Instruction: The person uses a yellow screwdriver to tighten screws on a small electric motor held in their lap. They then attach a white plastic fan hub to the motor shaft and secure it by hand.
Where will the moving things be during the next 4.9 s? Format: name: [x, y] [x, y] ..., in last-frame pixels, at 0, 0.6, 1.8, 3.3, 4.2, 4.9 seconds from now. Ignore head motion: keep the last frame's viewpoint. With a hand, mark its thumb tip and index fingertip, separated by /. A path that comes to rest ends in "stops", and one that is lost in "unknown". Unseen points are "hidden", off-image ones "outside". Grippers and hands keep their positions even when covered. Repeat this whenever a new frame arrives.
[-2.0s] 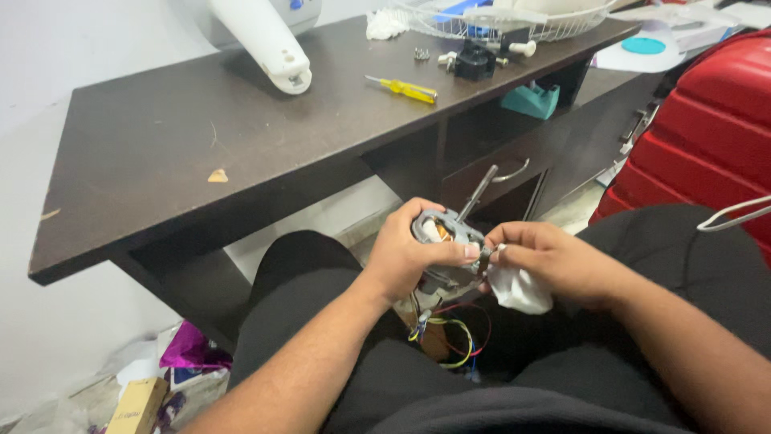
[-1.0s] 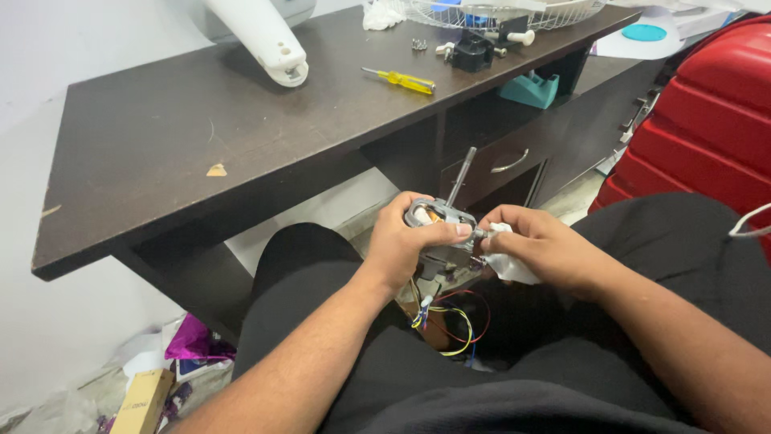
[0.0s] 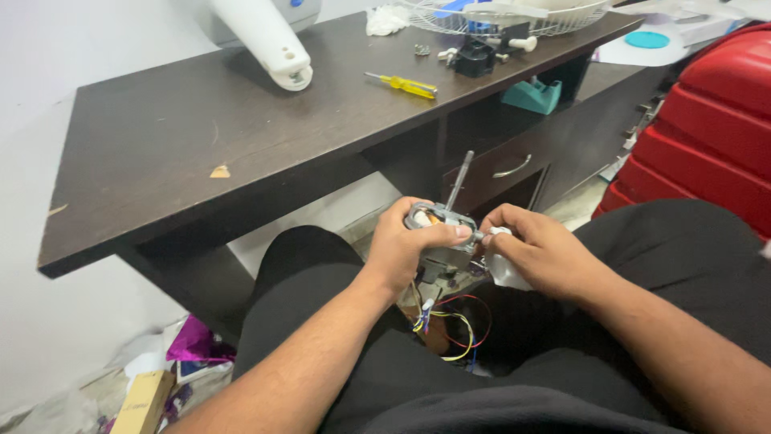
small electric motor with wires: [442, 240] [442, 240] [415, 224] [416, 226] [413, 228] [419, 232]
white plastic hub bracket: [506, 265] [511, 268] [493, 212] [480, 197] [490, 220] [488, 224]
left hand: [458, 230]/[439, 207] [463, 243]/[442, 207] [404, 191]/[427, 196] [407, 192]/[427, 200] [408, 195]/[424, 203] [418, 199]/[432, 207]
right hand: [487, 237]/[485, 239] [486, 240]/[475, 254] [531, 200]/[503, 213] [507, 212]/[501, 190] [632, 130]/[558, 138] [550, 176]/[521, 170]

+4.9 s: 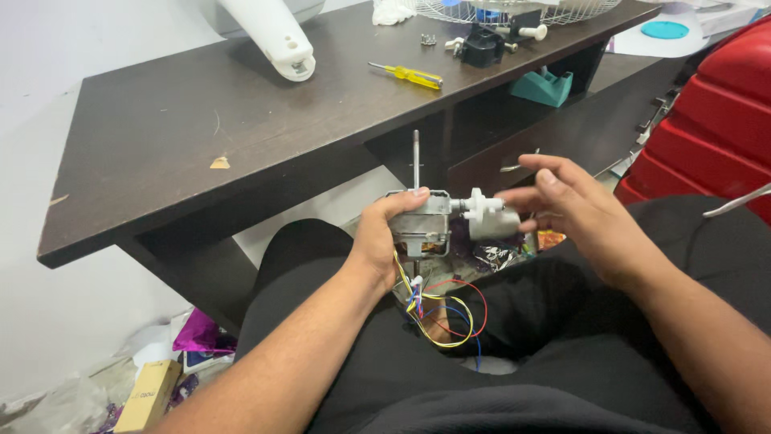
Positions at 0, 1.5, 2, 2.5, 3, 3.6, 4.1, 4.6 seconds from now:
small electric motor with wires: [419, 224] [424, 228] [429, 227] [426, 222] [479, 240] [490, 258] stops
white plastic hub bracket: [489, 216] [501, 236] [505, 234] [496, 211] [550, 230] [550, 267] stops
black plastic gearbox housing: [482, 47] [482, 47] [482, 47] [482, 47] [482, 47] [482, 47] [496, 55] [511, 65]
left hand: [418, 191]/[432, 199] [424, 197]/[434, 204] [426, 196]/[439, 203] [424, 195]/[435, 195] [500, 256]/[488, 215] [500, 296]/[485, 247] [497, 290]/[482, 236] [493, 294]/[479, 232]
right hand: [553, 166]/[525, 160] [632, 135]/[582, 130] [505, 227]/[491, 188] [503, 218]/[497, 189] [520, 219]/[529, 218] [530, 46]/[525, 56] [526, 71]/[530, 78] [566, 27]/[545, 37]

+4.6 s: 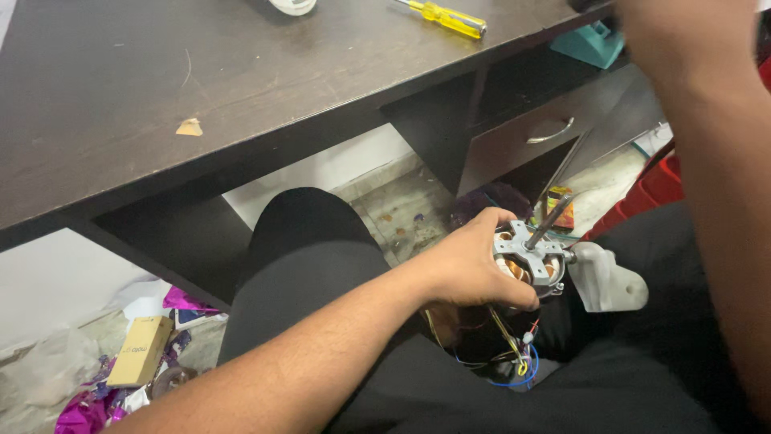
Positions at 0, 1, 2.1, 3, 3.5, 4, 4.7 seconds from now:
small electric motor with wires: [528, 260] [524, 275] [536, 268] [502, 221] [529, 213] [629, 268] [596, 280]
white plastic hub bracket: [606, 280] [618, 288] [629, 289] [542, 160] [579, 176] [561, 205] [541, 238]
black plastic gearbox housing: [593, 5] [619, 176] [633, 177] [767, 163] [673, 166] [743, 190] [651, 199]
left hand: [532, 305]/[513, 222] [508, 253]/[533, 225] [562, 329]/[535, 248] [484, 181]/[515, 201] [492, 189]/[573, 213] [575, 222]/[674, 284] [478, 165]/[434, 203]
right hand: outside [652, 171]/[611, 172] [635, 182]/[611, 169] [743, 164]/outside [626, 174]/[649, 143] [670, 192]/[707, 150] [604, 215]/[625, 176]

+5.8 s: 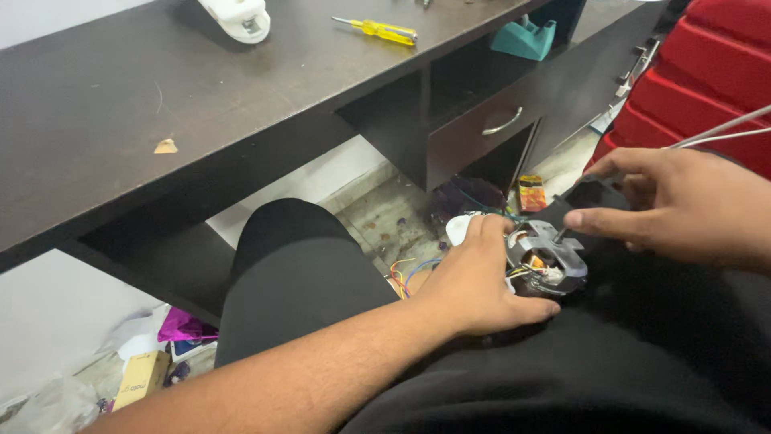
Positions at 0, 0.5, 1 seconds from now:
small electric motor with wires: [545, 260] [532, 272] [524, 285]
black plastic gearbox housing: [590, 207] [563, 242] [545, 251]
left hand: [553, 313]/[503, 223] [562, 320]/[506, 247] [497, 259]/[508, 278]
right hand: [573, 231]/[604, 198] [557, 288]/[562, 208] [544, 289]/[527, 227]

